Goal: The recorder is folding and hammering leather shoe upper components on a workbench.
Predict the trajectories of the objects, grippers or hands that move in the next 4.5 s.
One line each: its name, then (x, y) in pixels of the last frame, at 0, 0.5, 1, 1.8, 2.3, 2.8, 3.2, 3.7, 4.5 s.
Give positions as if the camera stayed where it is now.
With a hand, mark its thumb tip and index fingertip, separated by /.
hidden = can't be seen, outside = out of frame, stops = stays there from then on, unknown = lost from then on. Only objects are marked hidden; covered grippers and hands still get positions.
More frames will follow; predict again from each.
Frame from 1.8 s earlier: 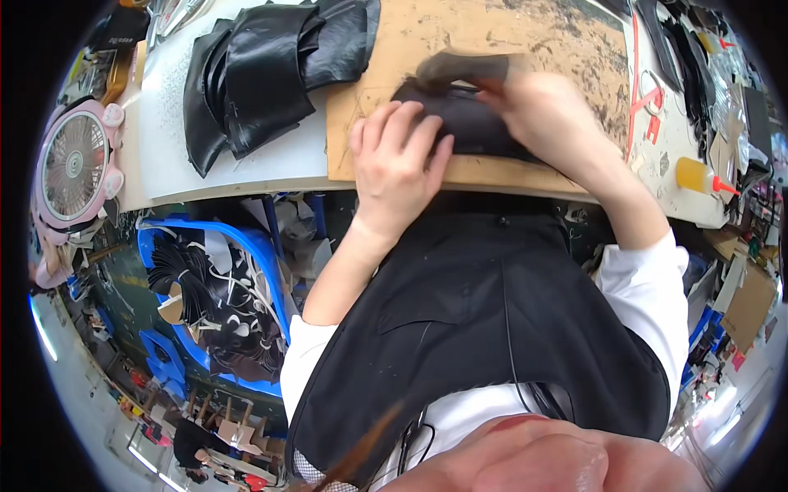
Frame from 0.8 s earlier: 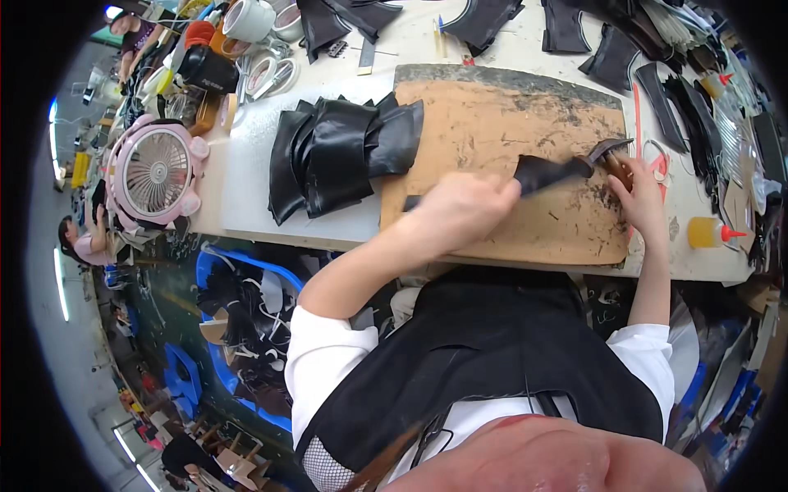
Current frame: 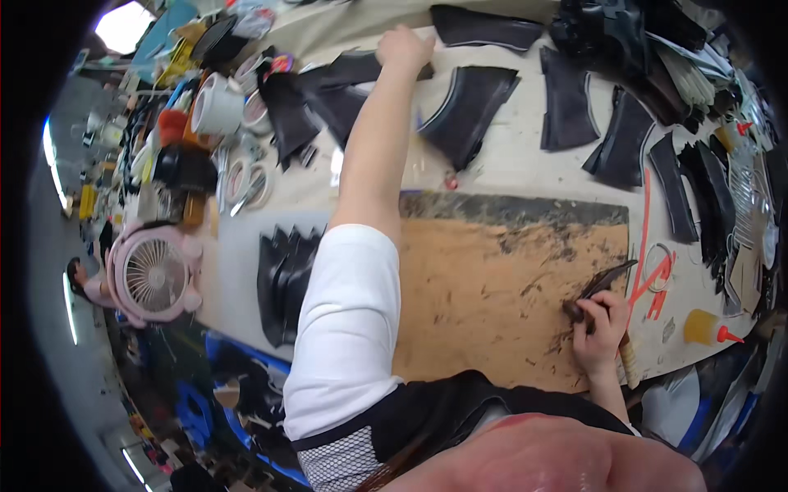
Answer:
black leather shoe piece: (363, 68) (410, 107) (454, 339) (463, 331) (469, 331) (468, 329) (470, 329) (471, 323) (509, 343)
left hand: (430, 41)/(399, 35) (381, 108)/(411, 64) (412, 318)/(423, 312) (443, 365)/(433, 369) (452, 390)/(460, 368) (476, 389)/(488, 359) (488, 393)/(490, 351) (487, 389)/(484, 348) (473, 338)/(466, 314)
right hand: (585, 315)/(584, 304) (578, 319)/(589, 318) (482, 322)/(473, 317) (472, 353)/(482, 351) (499, 357)/(497, 356) (500, 349)/(506, 345) (522, 346)/(537, 344) (526, 337)/(550, 335) (447, 373)/(459, 374)

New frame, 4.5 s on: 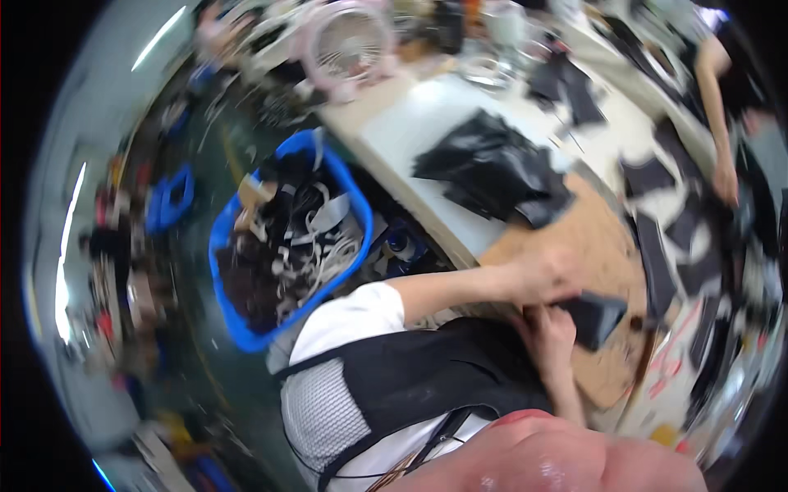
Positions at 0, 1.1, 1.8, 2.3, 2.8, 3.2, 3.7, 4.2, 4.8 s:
wooden-handled hammer: (644, 357) (644, 357) (644, 357) (628, 361) (570, 282) (605, 297) (630, 383) stops
black leather shoe piece: (591, 317) (563, 291) (563, 294) (563, 294) (559, 297) (552, 272) (541, 183) (528, 184) (528, 184)
large beige sheet: hidden hidden hidden hidden (621, 486) (621, 486) (621, 486) outside (554, 444)
left hand: (571, 296)/(579, 277) (540, 305)/(537, 297) (540, 297)/(529, 285) (531, 292)/(528, 286) (531, 290)/(531, 286) (540, 288)/(564, 273) (538, 191)/(558, 169) (614, 463)/(646, 435) (668, 475)/(645, 426)
right hand: (520, 314)/(532, 319) (570, 323)/(577, 329) (605, 326)/(618, 328) (606, 354)/(612, 349) (555, 269)/(557, 272) (589, 284)/(589, 291) (581, 489)/(583, 487) outside (497, 478)/(518, 461)

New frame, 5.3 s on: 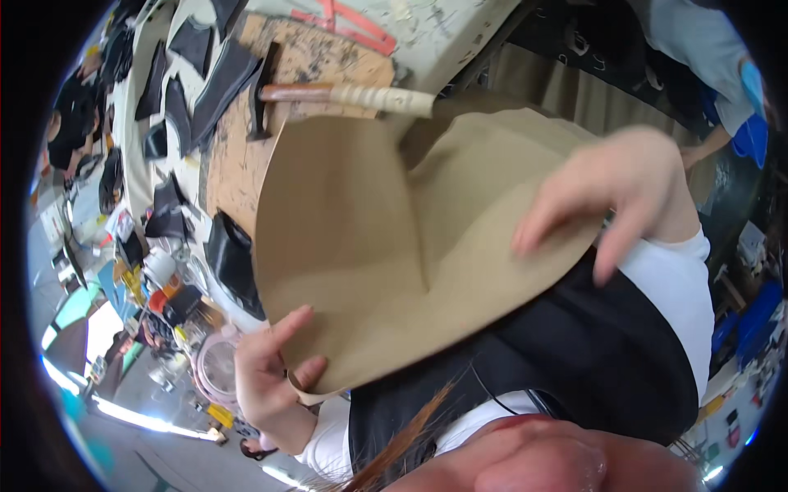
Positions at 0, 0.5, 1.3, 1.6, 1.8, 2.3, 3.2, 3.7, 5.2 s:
large beige sheet: (419, 240) (433, 267) (365, 207) (351, 203) (334, 205) (376, 320) (408, 362) (338, 359) (364, 349)
left hand: (324, 369)/(304, 311) (361, 376)/(316, 310) (358, 355)/(296, 296) (334, 362)/(272, 302) (315, 390)/(246, 330) (326, 426)/(279, 405) (377, 343)/(355, 328) (382, 473)/(374, 473) (411, 435)/(408, 435)
right hand: (592, 270)/(533, 243) (530, 105)/(527, 121) (392, 70)/(400, 68) (351, 88)/(360, 80) (353, 86)/(360, 75) outside unknown

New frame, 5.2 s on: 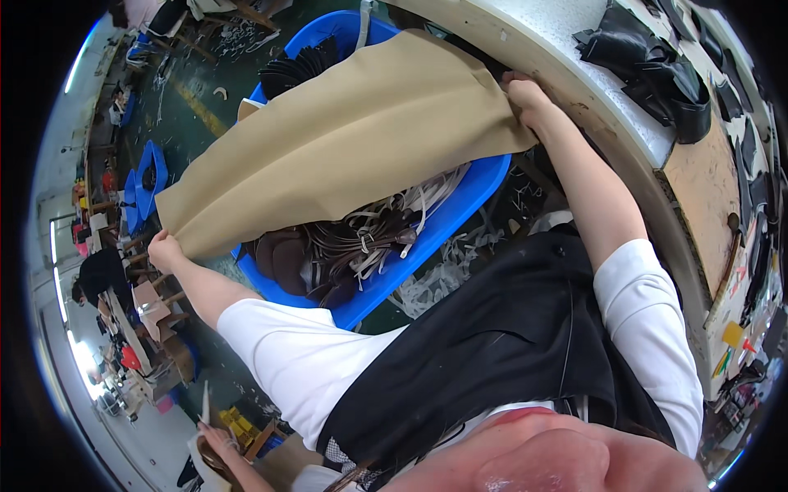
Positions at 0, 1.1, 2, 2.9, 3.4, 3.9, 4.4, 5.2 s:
large beige sheet: (345, 141) (456, 130) stops
black leather shoe piece: (742, 190) (742, 190) (726, 165) (757, 166) (696, 215) (692, 216) (687, 218) (683, 219)
left hand: (165, 237)/(162, 231) (612, 127)/(636, 73) (731, 201)/(727, 179) (728, 142)/(743, 150) (668, 224)/(669, 217) (659, 215)/(667, 199) (646, 255)/(671, 243) (654, 270)/(689, 251)
right hand: (503, 86)/(493, 80) (698, 261)/(705, 252) (713, 295)/(723, 281) (743, 177)/(750, 171) (683, 241)/(689, 242) (681, 236)/(686, 237) (690, 252)/(696, 256) (699, 272)/(704, 278)

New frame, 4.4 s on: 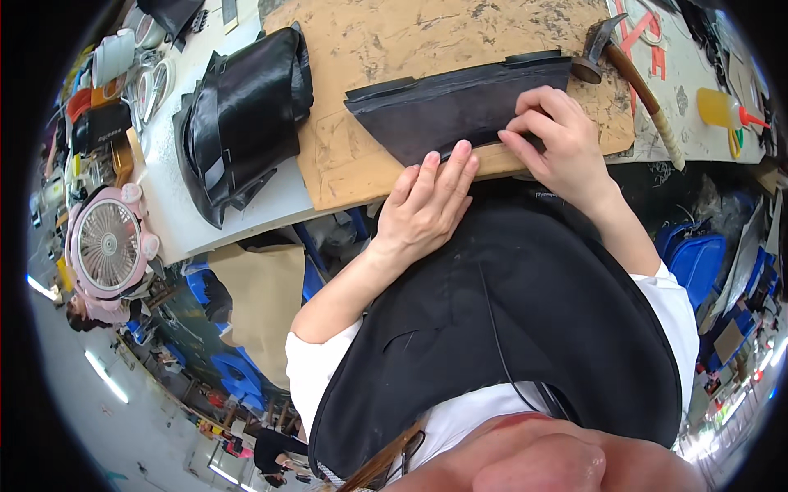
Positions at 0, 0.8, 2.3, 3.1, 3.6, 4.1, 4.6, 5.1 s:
wooden-handled hammer: (625, 71) (625, 71) (625, 71) (625, 71) (625, 71) (625, 71) (633, 55) (498, 102)
black leather shoe piece: (458, 108) (463, 106) (431, 104) (391, 43) (422, 83) (427, 78) (438, 79) (425, 74)
left hand: (459, 196)/(469, 158) (487, 195)/(507, 134) (314, 133)/(289, 101) (337, 72)/(336, 62) (416, 130)/(401, 135) (437, 115)/(406, 128) (402, 126)/(384, 130) (398, 125)/(384, 129)
right hand: (507, 136)/(520, 135) (564, 128)/(582, 123) (409, 187)/(410, 163) (449, 29)/(448, 13) (471, 102)/(488, 89) (464, 98)/(487, 83) (623, 67)/(637, 67) (490, 116)/(516, 99)

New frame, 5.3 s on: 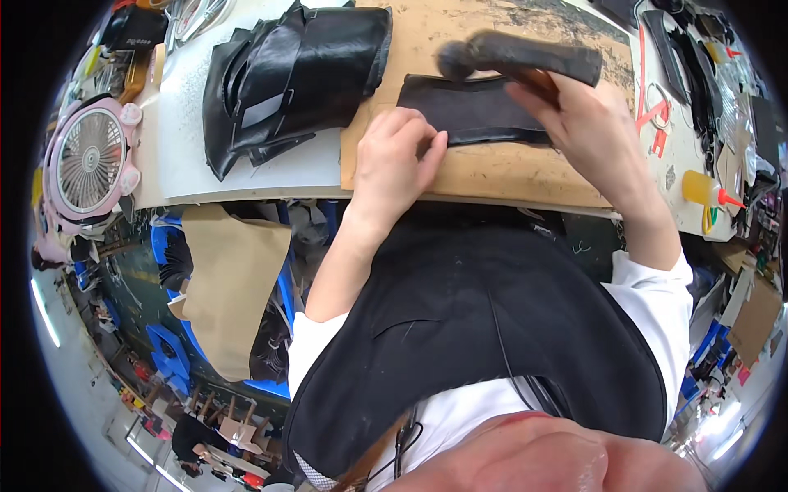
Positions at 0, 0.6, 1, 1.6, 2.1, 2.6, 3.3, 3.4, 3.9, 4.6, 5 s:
wooden-handled hammer: (536, 74) (541, 89) (609, 76) (635, 102) (637, 112) stops
black leather shoe piece: (474, 111) (472, 120) (506, 91) (331, 66) stops
black leather shoe piece: hidden outside outside outside outside (497, 38) (502, 106) (502, 107) (505, 109) (514, 110) (511, 107)
left hand: (439, 136)/(427, 137) (466, 149)/(481, 123) (445, 122)/(447, 113) outside unknown
right hand: (510, 89)/(530, 74) (528, 104)/(545, 99) (599, 95)/(601, 95) (617, 104)/(624, 97) (610, 52)/(618, 37) (517, 22)/(517, 6) (497, 141)/(508, 135) (495, 141)/(508, 133) (544, 145)/(538, 137) (559, 146)/(572, 143) (559, 140)/(577, 144)

